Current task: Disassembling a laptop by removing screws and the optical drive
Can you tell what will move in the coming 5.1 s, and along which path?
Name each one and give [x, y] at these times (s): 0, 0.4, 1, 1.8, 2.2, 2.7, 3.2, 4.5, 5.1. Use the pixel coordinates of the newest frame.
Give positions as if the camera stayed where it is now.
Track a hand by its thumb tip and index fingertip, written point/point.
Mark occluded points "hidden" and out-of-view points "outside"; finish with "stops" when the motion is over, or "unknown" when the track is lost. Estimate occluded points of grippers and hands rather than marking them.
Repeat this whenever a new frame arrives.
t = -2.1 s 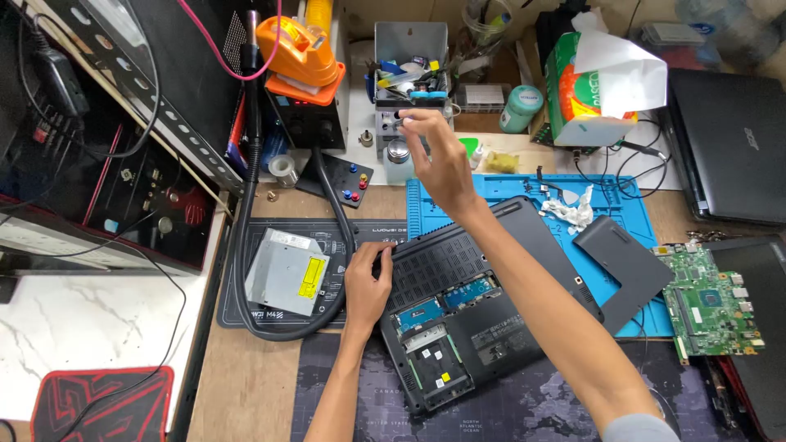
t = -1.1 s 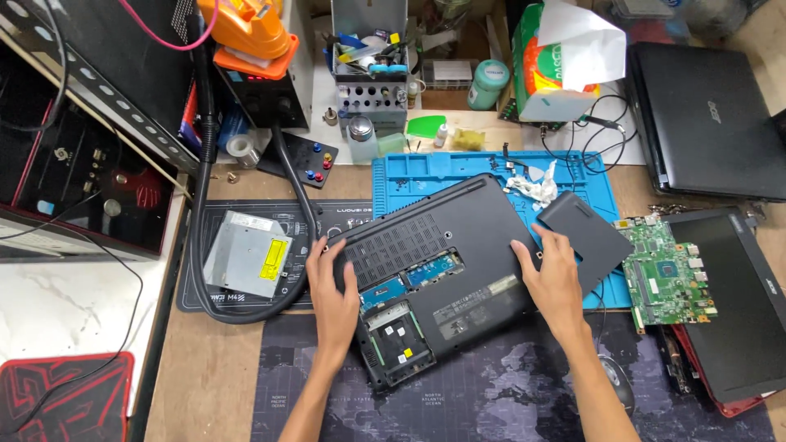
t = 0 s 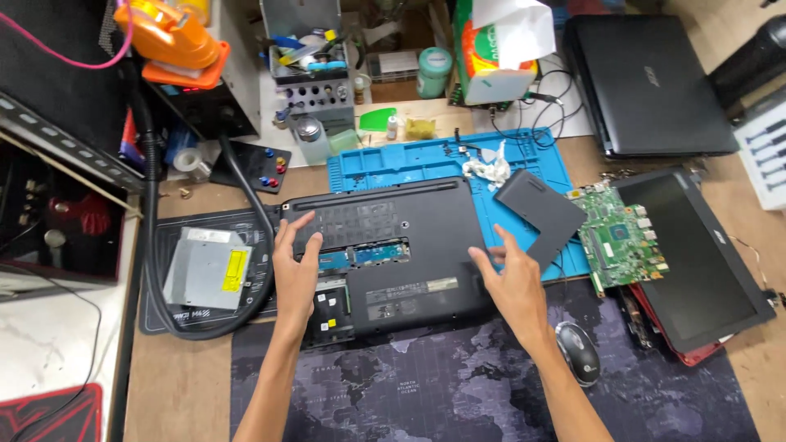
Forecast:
black L-shaped laptop access cover: [543, 214] [542, 215] [544, 188] [340, 282] [336, 284] [335, 283] [334, 287] [339, 284] [342, 283]
left hand: [318, 235]/[313, 209] [361, 227]/[370, 209] [365, 219]/[368, 196] [315, 334]/[289, 287] [326, 335]/[295, 285] [332, 333]/[320, 293] [333, 328]/[319, 289] [341, 284]/[342, 260] [342, 276]/[341, 248]
right hand: [473, 251]/[496, 229] [524, 247]/[568, 223] [570, 212]/[591, 188] [330, 307]/[320, 241] [328, 312]/[318, 245] [330, 311]/[329, 251] [334, 306]/[326, 254] [350, 343]/[346, 278] [348, 340]/[348, 268]

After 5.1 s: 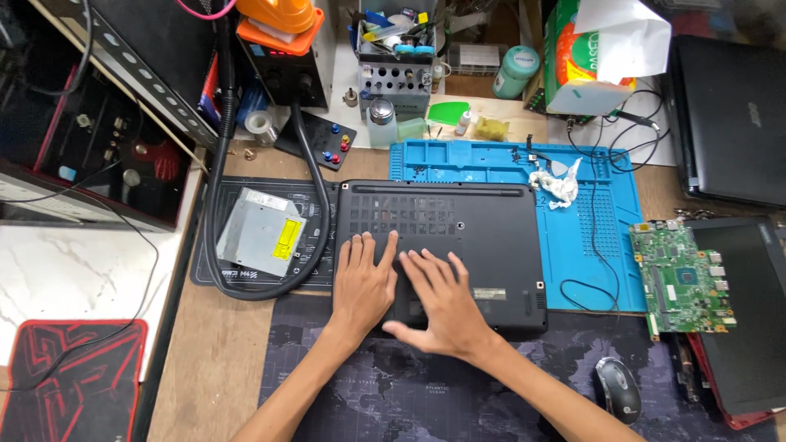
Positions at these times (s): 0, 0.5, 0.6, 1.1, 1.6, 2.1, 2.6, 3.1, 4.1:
black laptop: [440, 258] [440, 258] [440, 258] [440, 258] [440, 258] [440, 258] [440, 258] [440, 258] [457, 270]
left hand: [390, 263]/[394, 235] [392, 266]/[396, 237] [392, 267]/[400, 235] [398, 270]/[404, 240] [417, 260]/[429, 237] [450, 233]/[460, 206] [442, 252]/[449, 220] [386, 280]/[365, 246] [361, 240]/[371, 232]
right hand: [388, 328]/[400, 257] [405, 275]/[419, 239] [404, 276]/[420, 239] [406, 269]/[420, 239] [409, 322]/[436, 267] [445, 264]/[456, 225] [455, 217]/[455, 186] [482, 258]/[514, 221] [530, 285]/[547, 277]

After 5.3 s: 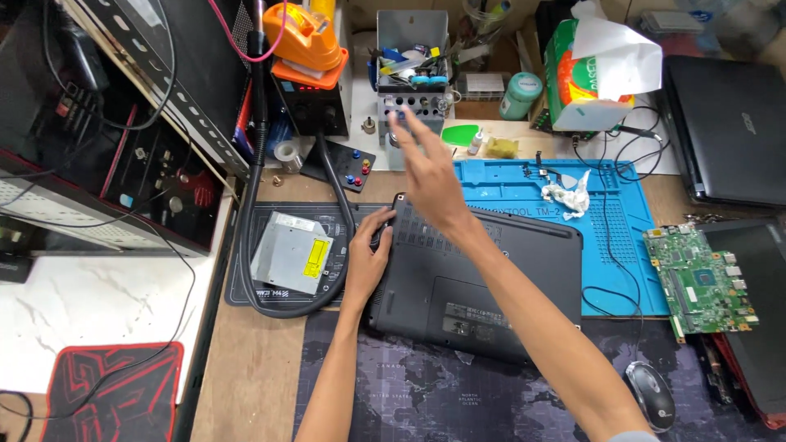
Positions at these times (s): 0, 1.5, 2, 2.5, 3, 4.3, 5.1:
black precision screwdriver: hidden [530, 218] [530, 219] [522, 216] [523, 211] [525, 213] [514, 207]
left hand: [388, 225]/[397, 208] [436, 190]/[435, 188] [427, 186]/[431, 191] [454, 221]/[453, 222] [455, 229]/[455, 224] [462, 236]/[453, 212] [379, 242]/[393, 225]
right hand: [409, 150]/[388, 117] [559, 213]/[555, 183] [555, 209]/[554, 183] [537, 205]/[570, 181] [553, 203]/[580, 195] [554, 203]/[585, 197] [541, 194]/[580, 182]

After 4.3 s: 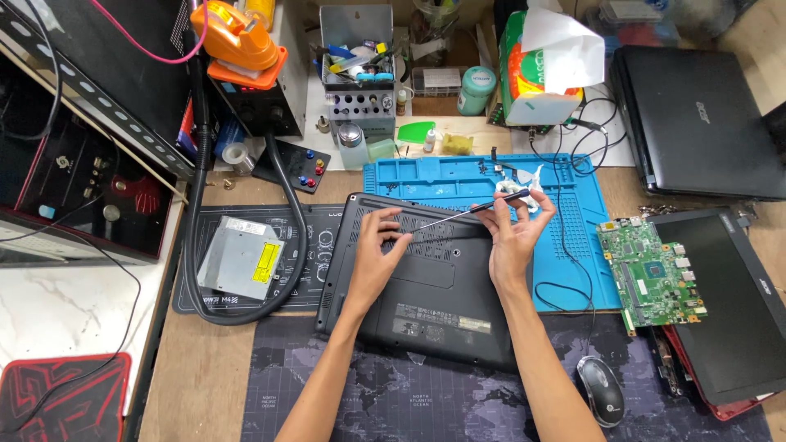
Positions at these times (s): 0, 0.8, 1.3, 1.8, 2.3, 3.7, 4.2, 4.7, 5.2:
black precision screwdriver: [474, 210] [454, 206] [484, 249] [479, 247] [482, 251] [478, 250] stops
left hand: [409, 235]/[400, 212] [325, 245]/[339, 227] [329, 246]/[344, 233] [328, 238]/[337, 219] [351, 224]/[347, 203] [385, 189]/[379, 188] [380, 186]/[378, 191] [373, 205]/[369, 211] [391, 253]/[392, 250]
right hand: [501, 199]/[532, 192] [480, 191]/[516, 179] [497, 245]/[517, 229] [483, 249]/[503, 231] [483, 253]/[507, 244] [490, 244]/[503, 238] [480, 248]/[503, 243] [486, 236]/[497, 227] [496, 239]/[508, 227]

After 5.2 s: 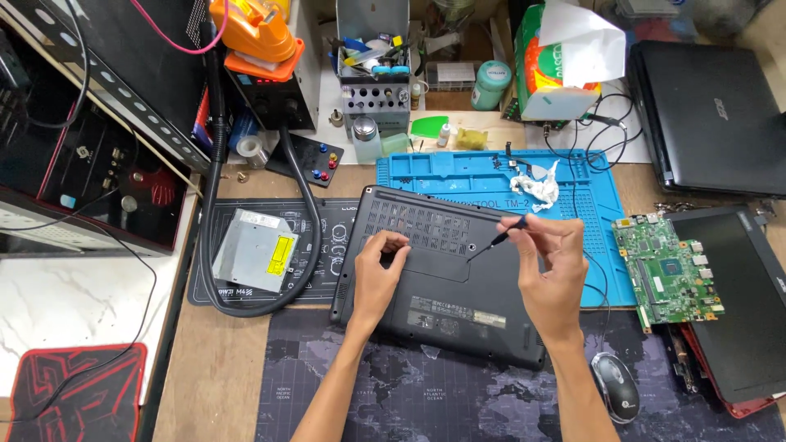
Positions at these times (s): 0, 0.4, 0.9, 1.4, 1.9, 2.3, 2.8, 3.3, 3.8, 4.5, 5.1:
black precision screwdriver: [497, 239] [494, 241] [492, 239] [512, 220] [478, 235] [478, 236] [474, 236] [347, 294] [314, 312] [311, 301] [312, 303]
left hand: [407, 246]/[408, 243] [407, 248]/[410, 242] [411, 250]/[414, 245] [413, 252]/[417, 246] [415, 254]/[420, 246] [415, 254]/[423, 250] [398, 259]/[398, 239] [266, 259]/[324, 235] [274, 257]/[327, 238] [286, 256]/[329, 238] [291, 255]/[330, 239]
right hand: [516, 232]/[529, 219] [505, 233]/[523, 225] [497, 233]/[515, 223] [522, 216]/[569, 200] [504, 228]/[539, 218] [502, 228]/[538, 217] [502, 230]/[539, 216] [355, 295]/[369, 276] [321, 315]/[317, 304] [328, 307]/[315, 299] [325, 310]/[318, 300]

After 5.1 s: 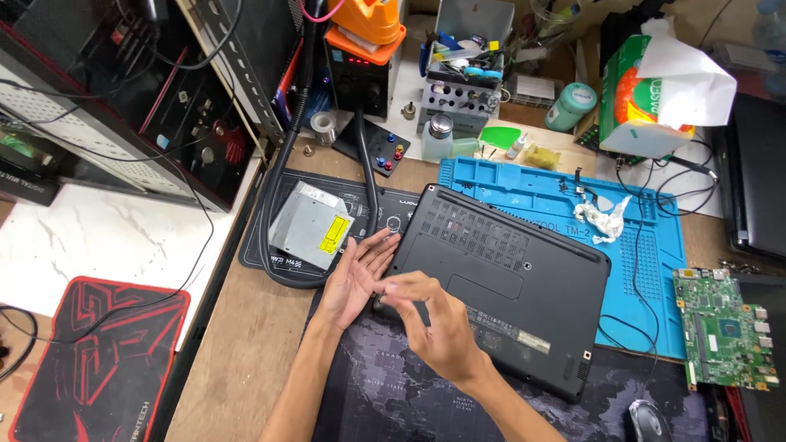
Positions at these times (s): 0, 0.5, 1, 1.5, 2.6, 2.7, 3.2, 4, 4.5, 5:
black precision screwdriver: [382, 292] [385, 290] [385, 299] [375, 285] [540, 257] [540, 258] [541, 259] [546, 259] [530, 238] [529, 237]
left hand: [353, 239]/[389, 230] [355, 239]/[389, 231] [357, 240]/[390, 230] [357, 240]/[390, 231] [464, 186]/[467, 185] [461, 186]/[467, 180] [461, 185]/[463, 184] [472, 198]/[466, 200] [467, 250]/[462, 247] [466, 247]/[463, 244]
right hand: [391, 302]/[391, 291] [384, 302]/[386, 291] [373, 315]/[393, 299] [386, 300]/[376, 287] [542, 234]/[550, 214] [543, 233]/[550, 213] [543, 233]/[551, 214] [550, 227]/[541, 218] [566, 231]/[569, 225] [567, 231]/[571, 226]

